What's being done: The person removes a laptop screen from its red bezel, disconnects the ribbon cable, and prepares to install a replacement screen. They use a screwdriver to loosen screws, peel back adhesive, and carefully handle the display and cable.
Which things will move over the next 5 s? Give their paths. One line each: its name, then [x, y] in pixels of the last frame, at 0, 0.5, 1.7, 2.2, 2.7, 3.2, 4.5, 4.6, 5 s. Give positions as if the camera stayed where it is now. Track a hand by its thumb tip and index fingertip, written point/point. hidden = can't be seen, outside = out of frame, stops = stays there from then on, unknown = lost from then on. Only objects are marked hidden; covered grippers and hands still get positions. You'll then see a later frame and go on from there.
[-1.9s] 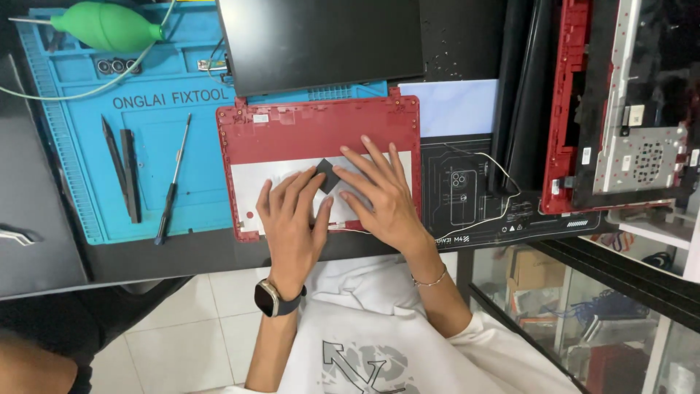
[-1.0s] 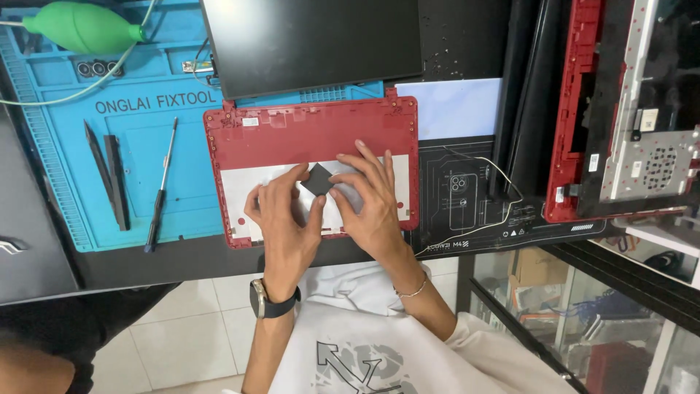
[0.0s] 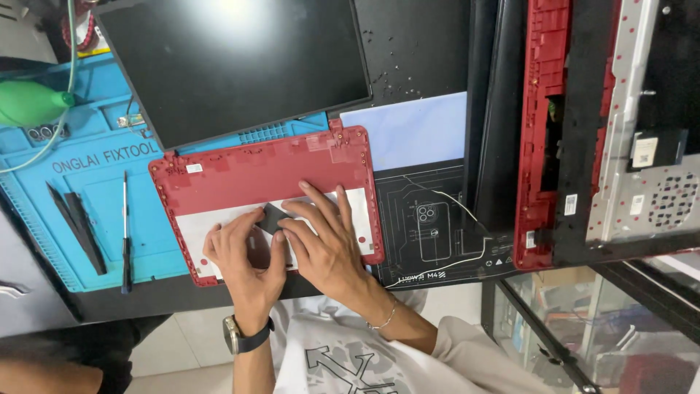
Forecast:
red laptop lid cover: [268, 205] [268, 205] [268, 205] [268, 205] [268, 205] [268, 205] [267, 216] [264, 213] [273, 218]
thin white antenna wire: [443, 268] [443, 268] [443, 268] [368, 296] [335, 296] [349, 293] [341, 298] [341, 298] [320, 321]
left hand: [281, 235]/[258, 213] [280, 236]/[257, 215] [229, 306]/[217, 288] [235, 298]/[229, 292] [224, 299]/[218, 297] [218, 298]/[216, 295] [199, 289]/[171, 275] [207, 287]/[175, 272] [191, 310]/[163, 295]
right hand: [290, 235]/[286, 228] [292, 237]/[283, 232] [350, 285]/[347, 241] [354, 281]/[354, 274] [338, 308]/[338, 296] [365, 293]/[366, 295] [351, 268]/[368, 226] [349, 269]/[369, 223] [368, 265]/[373, 224]

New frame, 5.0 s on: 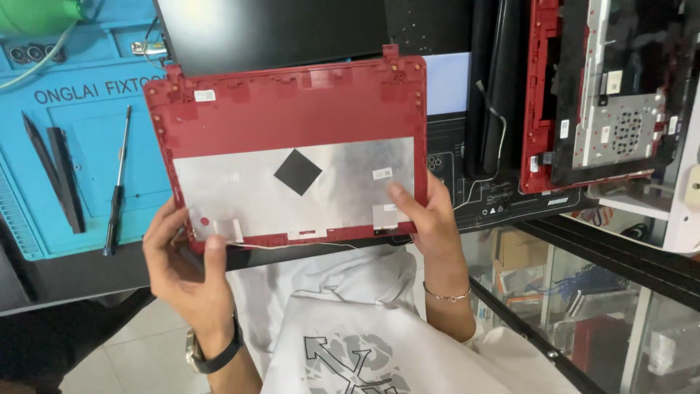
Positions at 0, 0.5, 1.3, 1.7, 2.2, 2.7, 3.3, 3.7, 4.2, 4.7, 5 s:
red laptop lid cover: [291, 156] [351, 145] [608, 192] [636, 195] [657, 198] outside [308, 129] [300, 162] [296, 151] stops
thin white antenna wire: [350, 246] [389, 275] [467, 331] [370, 331] [339, 330] [436, 214] [317, 233] [328, 242] stops
left hand: [216, 232]/[182, 216] [294, 265]/[273, 232] [393, 344]/[393, 338] [260, 336]/[251, 329] [173, 339]/[159, 331] [157, 301]/[143, 306] [195, 240]/[158, 206] [216, 224]/[203, 209] [217, 218]/[202, 207] stops
right hand: [396, 187]/[395, 154] [449, 182]/[445, 147] [399, 168]/[401, 182] [424, 157]/[427, 175] [443, 158]/[446, 174] [516, 164]/[501, 159] [443, 168]/[429, 144] [404, 172]/[396, 152] [398, 170]/[391, 155] [404, 172]/[396, 167] [402, 175]/[397, 166]

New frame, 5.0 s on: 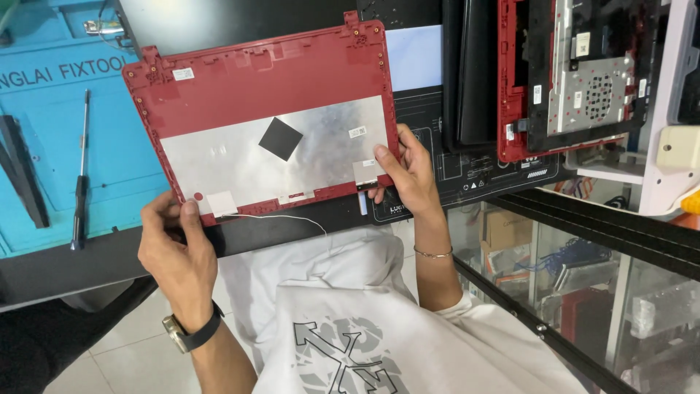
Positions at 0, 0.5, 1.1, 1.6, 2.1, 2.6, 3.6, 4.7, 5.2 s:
red laptop lid cover: [266, 124] [275, 128] [286, 138] stops
laptop LCD screen panel: [235, 20] [235, 20] [235, 20] outside outside outside outside outside outside
display cable with gold connector: hidden hidden hidden hidden hidden [241, 39] [252, 51] hidden [245, 5]
thin white antenna wire: [306, 220] [316, 216] [327, 215] stops
left hand: [189, 203]/[176, 196] [190, 201]/[177, 194] [177, 186]/[169, 186] [151, 3]/outside [146, 5]/outside [145, 35]/outside [107, 9]/outside outside/[105, 15] [48, 31]/[147, 19]
right hand: [379, 147]/[374, 140] [378, 148]/[376, 142] [382, 101]/[405, 106] outside outside outside outside outside outside

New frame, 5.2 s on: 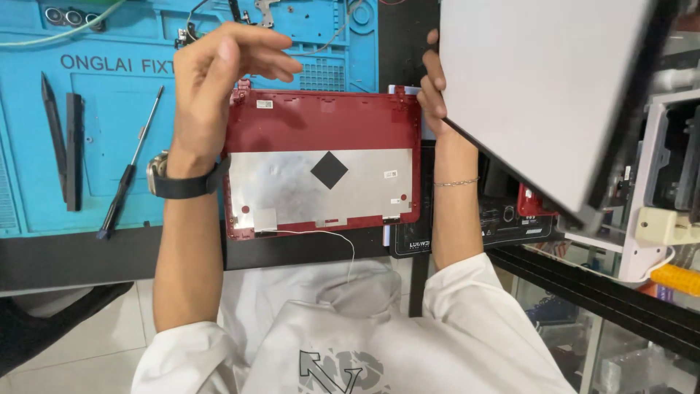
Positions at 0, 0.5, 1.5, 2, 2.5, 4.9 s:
laptop LCD screen panel: [547, 82] [586, 79] [583, 101] [586, 127] [577, 114] [583, 108]
display cable with gold connector: [323, 46] [345, 29] [355, 31] [320, 75] [307, 13] hidden
left hand: [219, 39]/[276, 44] [179, 11]/[186, 2] [176, 7]/outside [164, 5]/outside [89, 11]/outside unknown
right hand: [490, 43]/[437, 38] [502, 42]/[464, 39] [518, 49]/[465, 41] [504, 54]/[442, 55] [491, 46]/[434, 63] [516, 39]/[453, 43]

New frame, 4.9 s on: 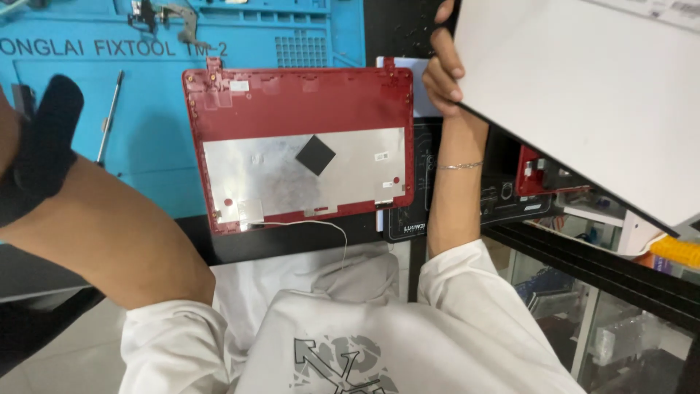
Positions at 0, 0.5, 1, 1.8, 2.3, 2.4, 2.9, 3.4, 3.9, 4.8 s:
laptop LCD screen panel: [585, 88] [578, 69] [573, 129] [411, 171] [563, 195] [576, 130] [547, 68] [521, 59] [506, 45] [535, 38]
display cable with gold connector: hidden hidden hidden [376, 103] [485, 71] [497, 44] [444, 6] [411, 7] outside outside
right hand: [515, 14]/[448, 21] [494, 23]/[437, 32] [477, 35]/[418, 53] [476, 30]/[456, 50] [425, 65]/[408, 70] [442, 54]/[404, 57] [404, 47]/[350, 87] [352, 89]/[333, 139] [352, 81]/[340, 144] [404, 76]/[340, 105]

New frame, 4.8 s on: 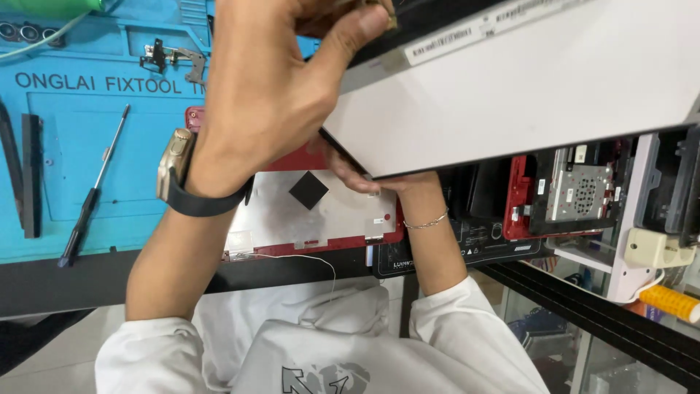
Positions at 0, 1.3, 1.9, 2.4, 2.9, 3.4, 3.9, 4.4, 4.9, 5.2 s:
laptop LCD screen panel: [509, 82] [518, 57] [467, 44] [471, 73] [434, 75] [415, 81] [446, 79] [447, 79] [448, 81] [453, 83]
display cable with gold connector: [383, 13] hidden outside [351, 51] [332, 67] [330, 101] [367, 65] [372, 55] [372, 60] [361, 58]
left hand: [362, 25]/[360, 20] [333, 0]/outside outside [341, 64]/[352, 29] [319, 86]/[337, 56] [311, 110]/[347, 90] [364, 60]/[344, 56] [367, 43]/[353, 56] [363, 43]/[342, 62] [369, 70]/[342, 65]
right hand: [392, 108]/[331, 132] [528, 123]/[589, 89] [571, 46]/outside [560, 26]/[544, 0] [512, 21]/outside [479, 17]/outside [527, 18]/outside [530, 14]/[514, 13] [536, 11]/outside [545, 23]/[535, 0]

